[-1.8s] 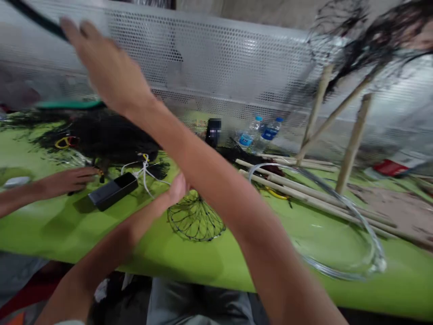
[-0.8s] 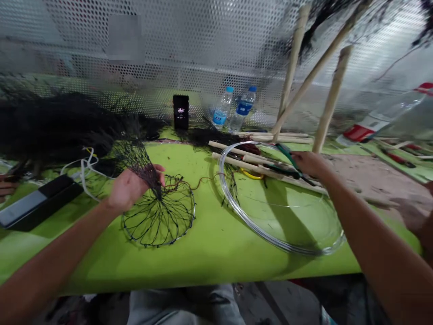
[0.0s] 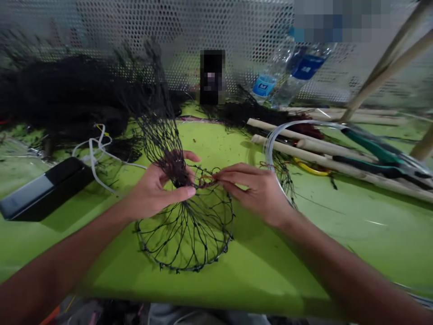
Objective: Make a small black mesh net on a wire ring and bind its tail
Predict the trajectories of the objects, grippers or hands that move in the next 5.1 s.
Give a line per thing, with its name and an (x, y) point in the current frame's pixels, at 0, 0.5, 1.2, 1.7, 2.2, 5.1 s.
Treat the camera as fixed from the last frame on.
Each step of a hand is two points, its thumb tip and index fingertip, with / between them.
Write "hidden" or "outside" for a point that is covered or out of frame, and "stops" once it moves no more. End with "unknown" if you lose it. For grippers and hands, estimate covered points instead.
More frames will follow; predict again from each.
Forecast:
black mesh net on wire ring: (183, 208) (175, 213) (176, 229) (186, 213) (207, 231) (201, 207)
reddish-brown binding string: (208, 182) (230, 179) (206, 194) (227, 186) (227, 178) (217, 178)
left hand: (195, 189)/(198, 163) (193, 183)/(193, 178) (213, 208)/(207, 195) (179, 156)/(181, 148) (224, 158)/(181, 130) (177, 161)/(155, 157)
right hand: (221, 180)/(211, 180) (253, 169)/(251, 175) (207, 193)/(206, 193) (265, 189)/(249, 187) (247, 189)/(239, 192) (252, 169)/(248, 187)

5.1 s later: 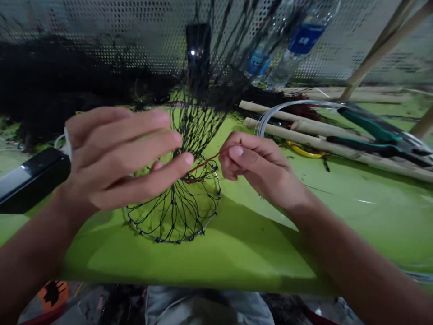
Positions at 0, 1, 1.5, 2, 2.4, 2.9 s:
black mesh net on wire ring: (176, 190) (170, 192) (177, 195) (161, 198) (164, 199) (176, 195)
reddish-brown binding string: (203, 163) (212, 142) (218, 129) (242, 114) (222, 121) (226, 128)
left hand: (153, 144)/(127, 139) (182, 155)/(186, 159) (156, 94)/(192, 107) (108, 91)/(153, 103) (185, 150)/(195, 144) (188, 168)/(206, 150)

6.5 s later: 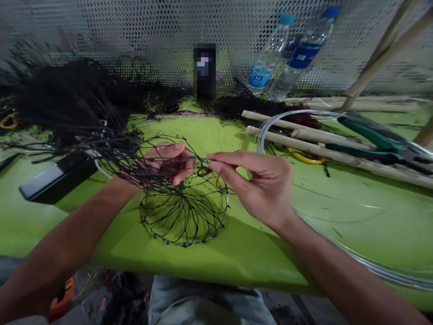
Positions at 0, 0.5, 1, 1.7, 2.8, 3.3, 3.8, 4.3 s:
reddish-brown binding string: (204, 170) (201, 179) (201, 182) (205, 175) (203, 184) (208, 173) (224, 158) (213, 171)
right hand: (211, 165)/(206, 164) (195, 165)/(196, 167) (192, 178)/(197, 172) (197, 164)/(207, 164) (195, 166)/(202, 164) (221, 172)/(217, 177) (253, 130)/(254, 127) (214, 141)/(233, 136)

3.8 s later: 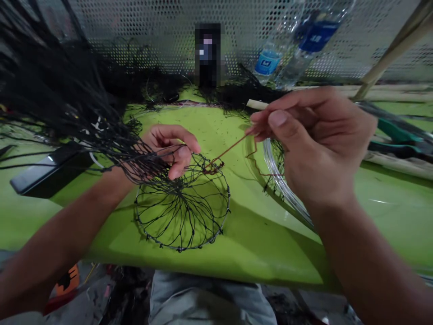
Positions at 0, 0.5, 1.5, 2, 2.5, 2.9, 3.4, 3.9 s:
reddish-brown binding string: (230, 148) (218, 163) (204, 176) (208, 171) (208, 167) (206, 163) (203, 163) (200, 162)
right hand: (265, 115)/(268, 111) (221, 128)/(242, 122) (193, 166)/(187, 157) (199, 156)/(204, 142) (201, 153)/(208, 137) (200, 152)/(210, 141) (210, 159)/(197, 162) (195, 167)/(194, 168)

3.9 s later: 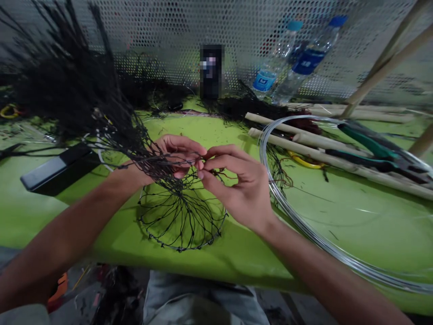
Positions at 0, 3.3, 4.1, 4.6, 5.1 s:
black mesh net on wire ring: (179, 196) (165, 199) (171, 191) (181, 186) (185, 192)
reddish-brown binding string: (202, 167) (235, 187) (212, 176) (217, 166) (207, 165)
left hand: (196, 165)/(193, 154) (164, 113)/(164, 157) (147, 110)/(168, 112) unknown
right hand: (199, 171)/(198, 172) (310, 168)/(298, 142) (198, 166)/(201, 176) (215, 158)/(212, 168) (207, 165)/(200, 165)

